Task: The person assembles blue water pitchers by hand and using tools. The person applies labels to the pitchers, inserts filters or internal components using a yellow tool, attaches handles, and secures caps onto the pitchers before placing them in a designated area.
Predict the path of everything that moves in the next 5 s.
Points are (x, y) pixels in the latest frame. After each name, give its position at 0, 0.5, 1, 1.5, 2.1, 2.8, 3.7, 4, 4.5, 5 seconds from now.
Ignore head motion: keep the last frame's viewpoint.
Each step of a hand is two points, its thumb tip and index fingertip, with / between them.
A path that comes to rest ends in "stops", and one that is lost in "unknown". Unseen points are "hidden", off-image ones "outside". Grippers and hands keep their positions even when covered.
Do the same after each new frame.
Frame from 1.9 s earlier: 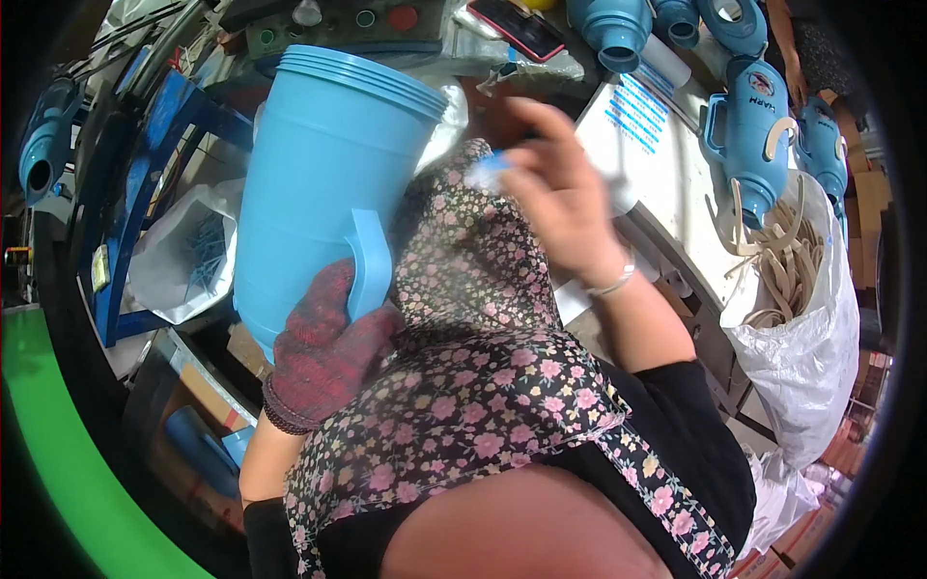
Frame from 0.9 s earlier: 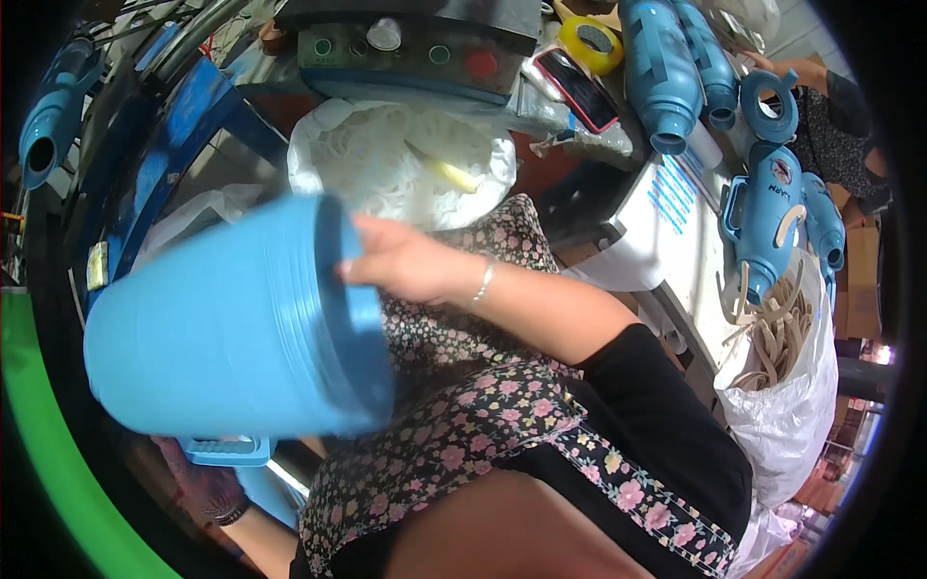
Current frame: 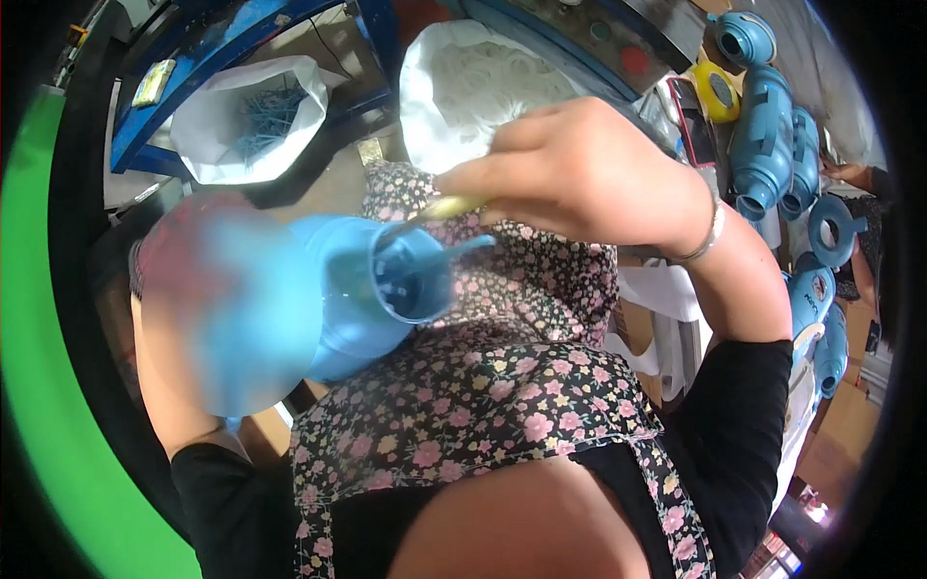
blue plastic pitcher: (311, 297) (358, 194) (294, 114) (225, 134) (320, 215) (693, 330) (713, 518) outside outside hidden
blue plastic pitcher: hidden hidden hidden hidden hidden hidden hidden hidden (134, 124) (211, 237)
yellow-handled knife: (435, 213) (510, 263) (389, 155) (578, 133) stops
white plastic ring: hidden hidden hidden hidden (564, 75) (653, 306) hidden hidden hidden hidden
left hand: (258, 272)/(250, 231) (331, 274)/(325, 241) (238, 189)/(225, 167) (175, 193)/(155, 173) (291, 297)/(238, 196) (554, 347)/(624, 292) (628, 289)/(697, 216) outside (100, 287)/(72, 291) (174, 339)/(163, 328)
right hand: (502, 216)/(468, 190) (533, 278)/(519, 264) (465, 151)/(424, 140) (522, 167)/(522, 152) (564, 104)/(551, 96) (704, 368)/(710, 362) (662, 348)/(687, 297) (774, 200)/(763, 162) outside unknown

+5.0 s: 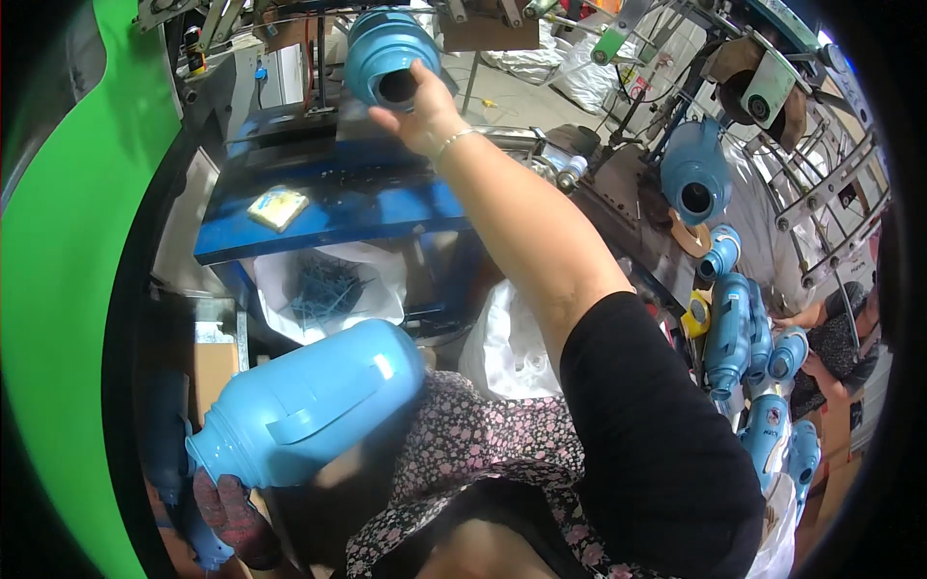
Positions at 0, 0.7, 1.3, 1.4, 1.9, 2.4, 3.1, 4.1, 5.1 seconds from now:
blue plastic pitcher: (307, 405) (644, 326) (714, 391) (714, 366) (703, 172) (698, 181) stops
blue plastic pitcher: (695, 171) (695, 171) (692, 198) (649, 205) (498, 449) (480, 392) (576, 421) (530, 422) (596, 439)
cream curved carry handle: hidden hidden hidden hidden hidden hidden hidden (593, 225) (565, 228)
left hand: (229, 480)/(211, 461) (583, 301)/(616, 245) (666, 261)/(650, 246) (572, 288)/(574, 266) (367, 498)/(362, 419) (445, 331)/(451, 291) (609, 417)/(620, 389) (627, 340)/(611, 341) (587, 370)/(594, 349)
right hand: (416, 59)/(401, 73) (765, 375)/(774, 338) (703, 492)/(699, 471) (716, 465)/(713, 446) (694, 189)/(664, 176) (638, 400)/(631, 393) (771, 497)/(763, 500) (695, 367)/(676, 373) (663, 362)/(645, 355)

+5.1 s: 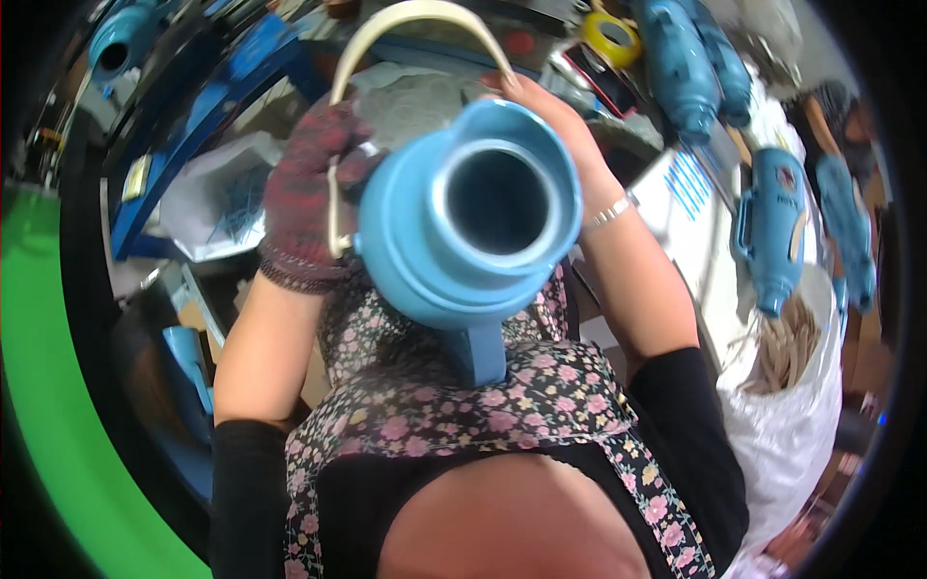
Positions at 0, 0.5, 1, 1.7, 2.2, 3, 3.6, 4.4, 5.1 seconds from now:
blue plastic pitcher: (466, 224) (465, 228) (456, 210) (806, 148) (779, 158) stops
blue plastic pitcher: (678, 65) (678, 65) (678, 65) (678, 65) (675, 57) (783, 121) (746, 99) stops
cream curved carry handle: (423, 10) (448, 17) (432, 10) (662, 57) (797, 150) stops
white sack of blue plastic scraps: (225, 198) (225, 198) (225, 198) (225, 198) (225, 198) (225, 198) (225, 198) (233, 215) (228, 204)
left hand: (334, 144)/(350, 114) (364, 128)/(378, 118) (341, 104)/(365, 96) (249, 289)/(249, 281) (302, 261)/(308, 262) (314, 315)/(309, 309) (256, 246)/(263, 258) (275, 278)/(273, 274) (196, 223)/(190, 236)
right hand: (501, 86)/(479, 88) (508, 118)/(501, 117) (529, 113)/(543, 32) (805, 229)/(798, 228) (672, 125)/(693, 127) (759, 128)/(768, 126) (633, 162)/(633, 151) (474, 138)/(473, 129) (275, 153)/(289, 147)

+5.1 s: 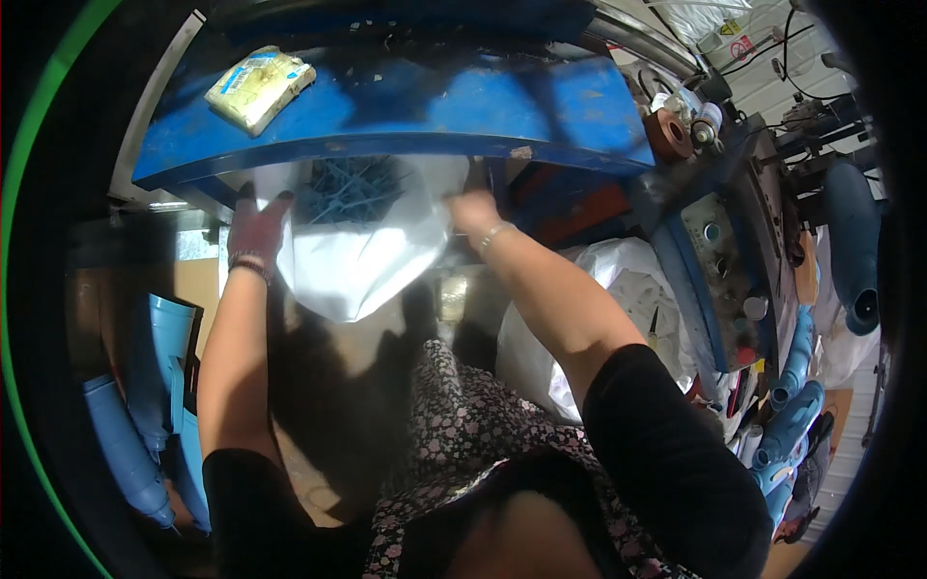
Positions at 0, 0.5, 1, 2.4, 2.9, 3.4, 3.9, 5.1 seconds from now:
blue plastic pitcher: (191, 463) (191, 463) (191, 463) (589, 564) (660, 518) (670, 503) (712, 522) (699, 514)
small blue and white label: hidden hidden hidden hidden hidden hidden (718, 506) (674, 477)
white sack of blue plastic scraps: (359, 232) (327, 223) (340, 233) hidden (701, 466) stops
left hand: (278, 193)/(254, 196) (233, 245)/(230, 237) (359, 201)/(352, 188) (578, 484)/(576, 451) (589, 529)/(630, 475) (592, 520)/(619, 470) (632, 565)/(637, 538) (621, 563)/(623, 526)
right hand: (438, 192)/(452, 191) (457, 179)/(460, 178) (458, 187)/(455, 182) (691, 465)/(695, 457) (679, 481)/(697, 472) (693, 470)/(702, 465) (718, 514)/(736, 488) (731, 456)/(735, 456)

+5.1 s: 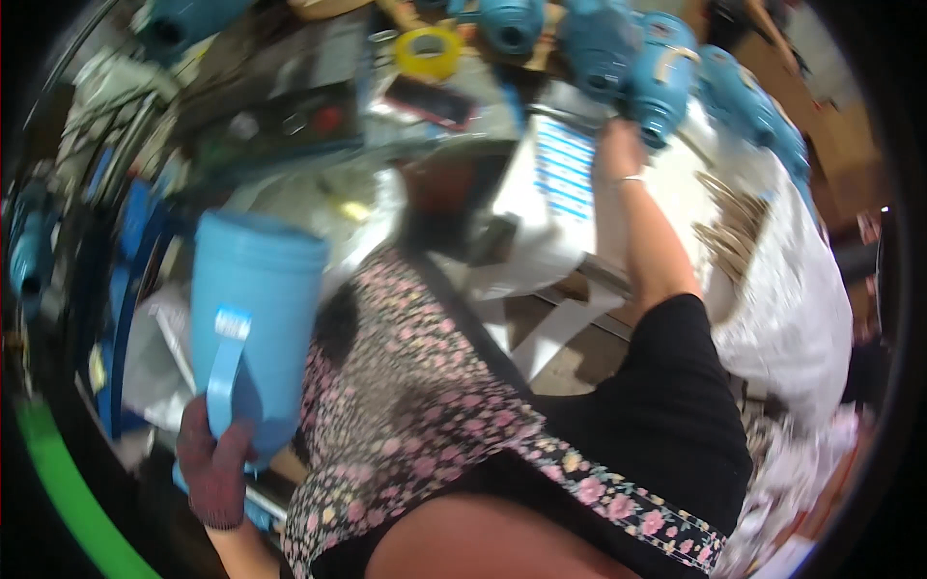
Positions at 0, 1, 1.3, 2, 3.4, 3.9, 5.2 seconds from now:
blue plastic pitcher: (253, 330) (145, 467) (192, 480) (192, 444) (129, 409) (106, 447) (249, 442)
yellow-handled knife: (348, 207) (358, 202) (271, 236) (337, 358) (277, 227) (333, 213) (333, 213)
left hand: (242, 422)/(225, 391) (166, 535)/(151, 523) (202, 521)/(186, 494) (253, 467)/(230, 457) (160, 442)/(145, 439) (145, 511)/(128, 501) (315, 452)/(274, 399)
right hand: (598, 132)/(608, 125) (363, 217)/(356, 200) (292, 248)/(274, 234) (339, 365)/(323, 346) (294, 233)/(280, 217) (351, 251)/(343, 245) (360, 414)/(307, 416)

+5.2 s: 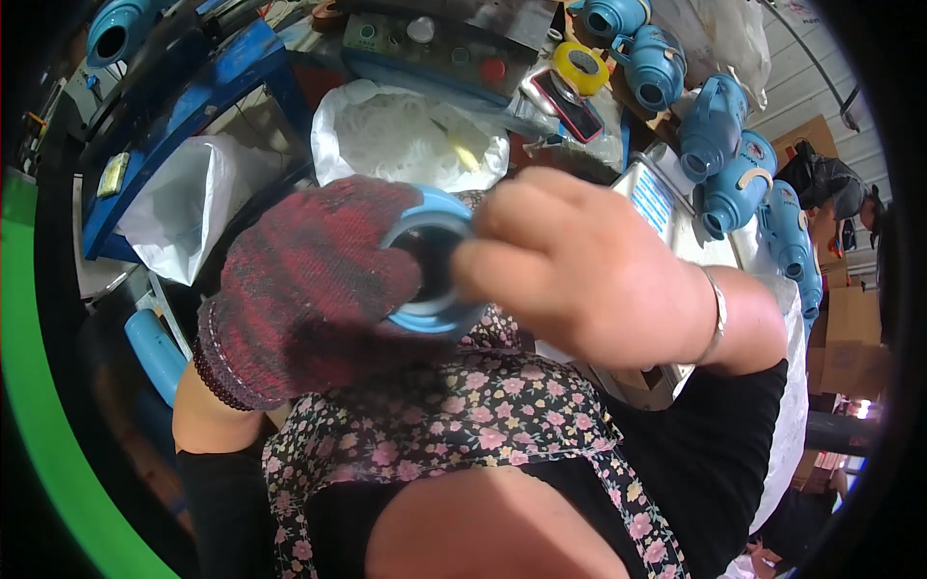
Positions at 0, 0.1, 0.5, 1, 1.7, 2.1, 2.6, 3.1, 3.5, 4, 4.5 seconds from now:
blue plastic pitcher: (123, 26) (123, 26) (123, 26) (123, 26) (118, 270) (146, 319) (131, 134) (587, 146) (586, 59) outside outside
blue plastic pitcher: outside outside outside outside outside outside outside outside (211, 114) (279, 280) (300, 237)
blue plastic pitcher: (430, 261) (431, 271) (484, 329) (432, 168) (103, 50) (105, 28) hidden hidden hidden hidden hidden
left hand: (416, 326)/(421, 247) (419, 336)/(422, 265) (466, 389)/(471, 344) (177, 55)/(164, 27) (113, 411)/(93, 416) (147, 412)/(127, 405) (67, 243)/(46, 200) outside (77, 223)/(78, 195) (141, 381)/(144, 324) (175, 172)/(171, 149)
right hand: (518, 293)/(483, 268) (519, 292)/(483, 268) (553, 333)/(532, 310) (595, 106)/(615, 101) (150, 43)/(173, 45) (138, 4)/(140, 23) (217, 122)/outside (626, 299)/(604, 266) (639, 198)/(626, 171) outside (670, 234)/(667, 227)

